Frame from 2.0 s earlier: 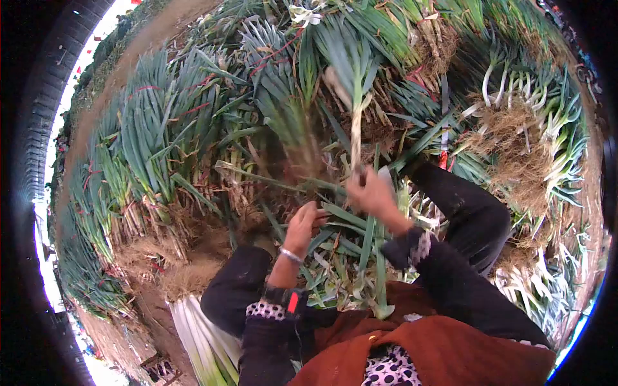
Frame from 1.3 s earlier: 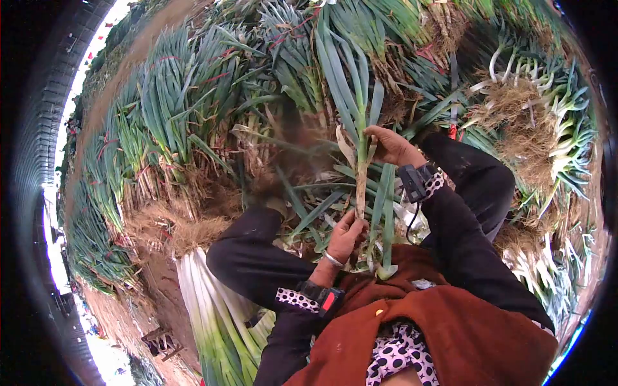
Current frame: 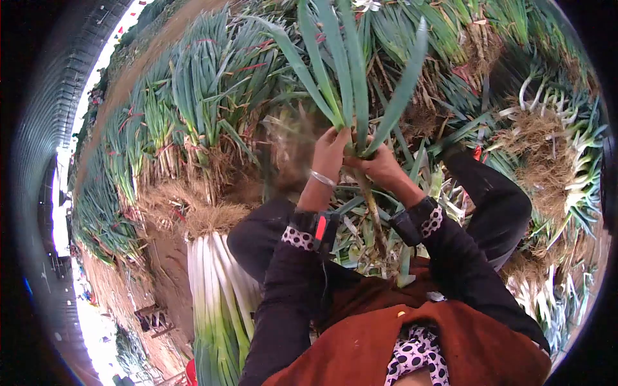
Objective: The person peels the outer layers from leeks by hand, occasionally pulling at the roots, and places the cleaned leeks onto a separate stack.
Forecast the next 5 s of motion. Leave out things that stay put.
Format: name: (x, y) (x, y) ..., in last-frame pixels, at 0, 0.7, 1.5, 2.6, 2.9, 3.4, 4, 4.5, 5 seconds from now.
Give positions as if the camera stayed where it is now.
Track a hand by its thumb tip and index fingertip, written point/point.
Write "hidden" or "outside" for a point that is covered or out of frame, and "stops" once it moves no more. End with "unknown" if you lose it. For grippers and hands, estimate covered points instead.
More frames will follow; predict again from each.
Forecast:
leek: (346, 140) (236, 125) (265, 143) (277, 154) (242, 152) (259, 134) (280, 125) (296, 121) (296, 127)
left hand: (341, 127)/(349, 125) (208, 108)/(216, 102) (231, 125)/(259, 117) (243, 125)/(268, 108) (211, 130)/(228, 117) (217, 106)/(226, 108) (242, 97)/(251, 97) (266, 84)/(279, 82) (271, 89)/(285, 79)
right hand: (349, 156)/(347, 143) (406, 199)/(411, 180) (290, 159)/(286, 175) (292, 143)/(286, 146) (310, 133)/(301, 133) (333, 212)/(333, 225) (451, 270)/(448, 274) (322, 175)/(326, 170) (357, 154)/(358, 159)

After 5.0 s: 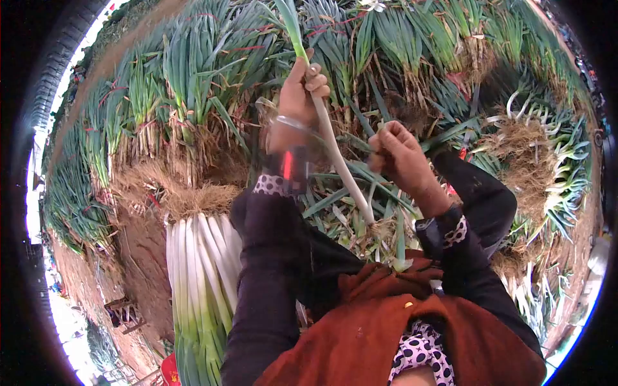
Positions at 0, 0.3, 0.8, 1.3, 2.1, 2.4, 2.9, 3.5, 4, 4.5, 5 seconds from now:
leek: (317, 99) (289, 96) (432, 85) (572, 128) hidden hidden hidden hidden hidden hidden hidden
leek: hidden hidden hidden hidden (395, 59) (368, 114) (372, 134) (367, 124) (337, 118) (299, 82) (331, 101)
left hand: (298, 58)/(313, 51) (260, 54)/(274, 50) (441, 104)/(438, 96) (400, 107)/(404, 109) (355, 110)/(359, 113) (367, 141)/(372, 145) (372, 179)/(380, 180) (336, 110)/(354, 108) (325, 95)/(329, 94) (281, 65)/(297, 65) (329, 81)/(331, 69)
right hand: (383, 130)/(383, 135) (413, 239)/(417, 232) (389, 209)/(387, 205) (557, 152)/(558, 142) (404, 100)/(409, 101) (368, 187)/(366, 191) (379, 130)/(370, 140) (368, 118)/(360, 115) (345, 131)/(342, 123) (360, 144)/(363, 124) (341, 123)/(336, 121)

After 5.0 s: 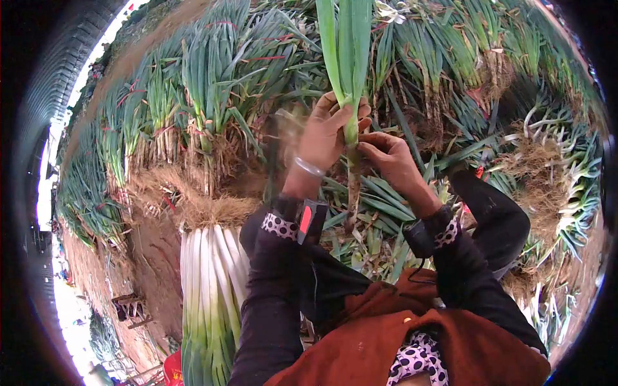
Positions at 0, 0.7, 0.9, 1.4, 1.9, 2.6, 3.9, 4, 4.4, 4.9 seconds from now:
leek: (351, 125) (339, 120) (328, 123) (303, 107) (327, 112) (330, 128) (324, 130) (319, 127) (321, 124) (331, 129)
left hand: (350, 106)/(352, 92) (322, 91)/(324, 88) (308, 83)/(307, 78) (260, 76)/(276, 72) (293, 73)/(312, 57) (296, 76)/(310, 66) (311, 80)/(310, 77) (304, 78)/(303, 77) (298, 74)/(299, 72) (307, 77)/(319, 73)
right hand: (360, 148)/(356, 145) (372, 137)/(373, 139) (358, 199)/(360, 201) (429, 233)/(436, 197) (362, 176)/(348, 177) (360, 183)/(358, 188) (382, 182)/(384, 184) (383, 200)/(386, 201) (373, 217)/(379, 196) (358, 217)/(364, 210)

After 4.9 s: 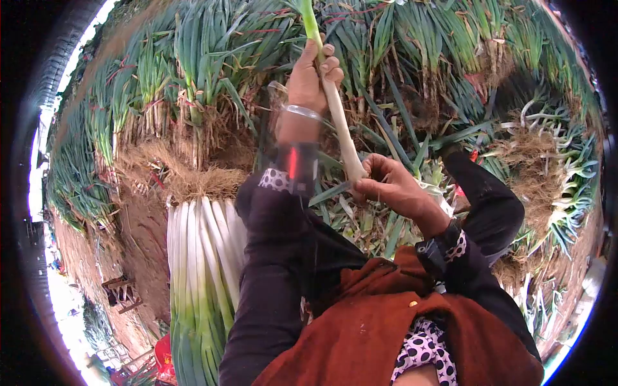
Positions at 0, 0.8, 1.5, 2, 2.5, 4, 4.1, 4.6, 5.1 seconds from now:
leek: (330, 92) (324, 71) (572, 151) (557, 150) (557, 142) hidden hidden hidden hidden
leek: hidden hidden hidden hidden hidden hidden hidden (427, 60) (422, 133)
left hand: (307, 39)/(320, 36) (306, 47)/(308, 45) (550, 183)/(551, 169) (553, 150)/(557, 154) (548, 155)/(547, 155) (385, 108)/(385, 105) (379, 117)/(379, 115) (373, 119)/(375, 121) (404, 188)/(404, 192)
right hand: (357, 185)/(362, 178) (361, 186)/(363, 173) (487, 201)/(474, 209) (510, 233)/(508, 210) (521, 225)/(511, 212) (450, 105)/(450, 100) (441, 102)/(443, 101) (416, 93)/(415, 98) (431, 125)/(420, 140)

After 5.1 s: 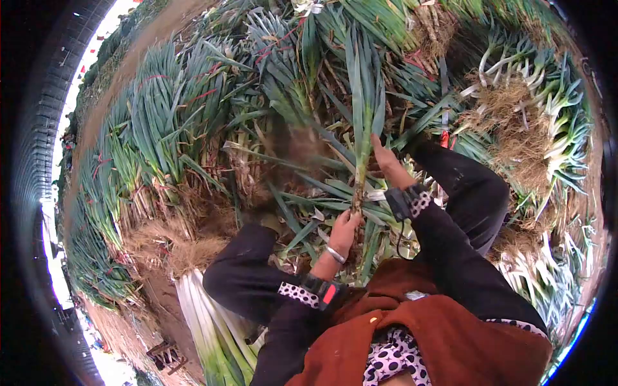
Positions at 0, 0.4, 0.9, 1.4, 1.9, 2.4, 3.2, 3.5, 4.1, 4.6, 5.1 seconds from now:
leek: (364, 150) (344, 155) (330, 163) (295, 163) (244, 171) (227, 164) (232, 171) (237, 173) (239, 175) (236, 179) (245, 157)
left hand: (358, 214)/(361, 217) (341, 216)/(363, 217) (308, 164)/(321, 168) (276, 134)/(285, 132) (218, 141)/(230, 140) (177, 138)/(192, 129) (194, 137)/(195, 132) (205, 130)/(204, 123) (215, 132)/(203, 123) (200, 135)/(200, 130) (201, 133)/(207, 132)
right hand: (373, 135)/(370, 153) (361, 137)/(350, 143) (330, 149)/(325, 155) (294, 155)/(292, 147) (373, 256)/(367, 235) (402, 238)/(399, 216) (281, 202)/(282, 203) (275, 218)/(281, 204) (283, 225)/(285, 217) (318, 243)/(332, 247) (370, 234)/(386, 215)

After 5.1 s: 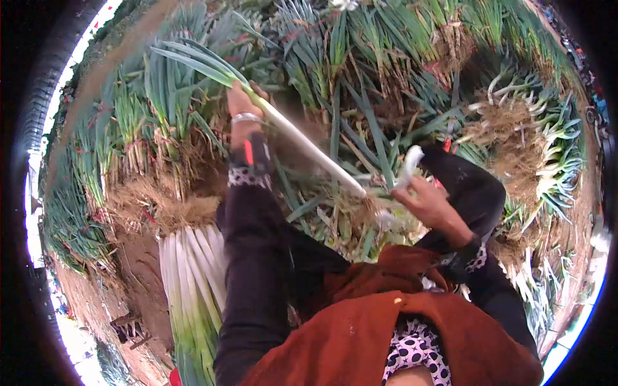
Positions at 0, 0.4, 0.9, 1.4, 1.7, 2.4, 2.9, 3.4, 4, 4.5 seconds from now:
leek: (272, 114) (339, 104) (576, 224) hidden hidden hidden hidden hidden hidden hidden
leek: hidden hidden hidden hidden hidden (361, 72) (369, 153) (359, 141) (365, 135) (337, 124)
left hand: (235, 81)/(241, 81) (336, 65)/(335, 65) (556, 252)/(575, 224) (405, 108)/(407, 105) (315, 93)/(320, 94) (311, 118)/(313, 119) (371, 180)/(374, 178) (354, 182)/(358, 179) (364, 175)/(378, 172) (328, 90)/(336, 92)
right hand: (393, 198)/(405, 187) (365, 224)/(365, 229) (526, 232)/(519, 232) (546, 232)/(540, 228) (440, 98)/(436, 101) (357, 109)/(357, 117) (379, 139)/(373, 152) (366, 128)/(361, 137) (365, 115)/(354, 116) (330, 107)/(325, 106)

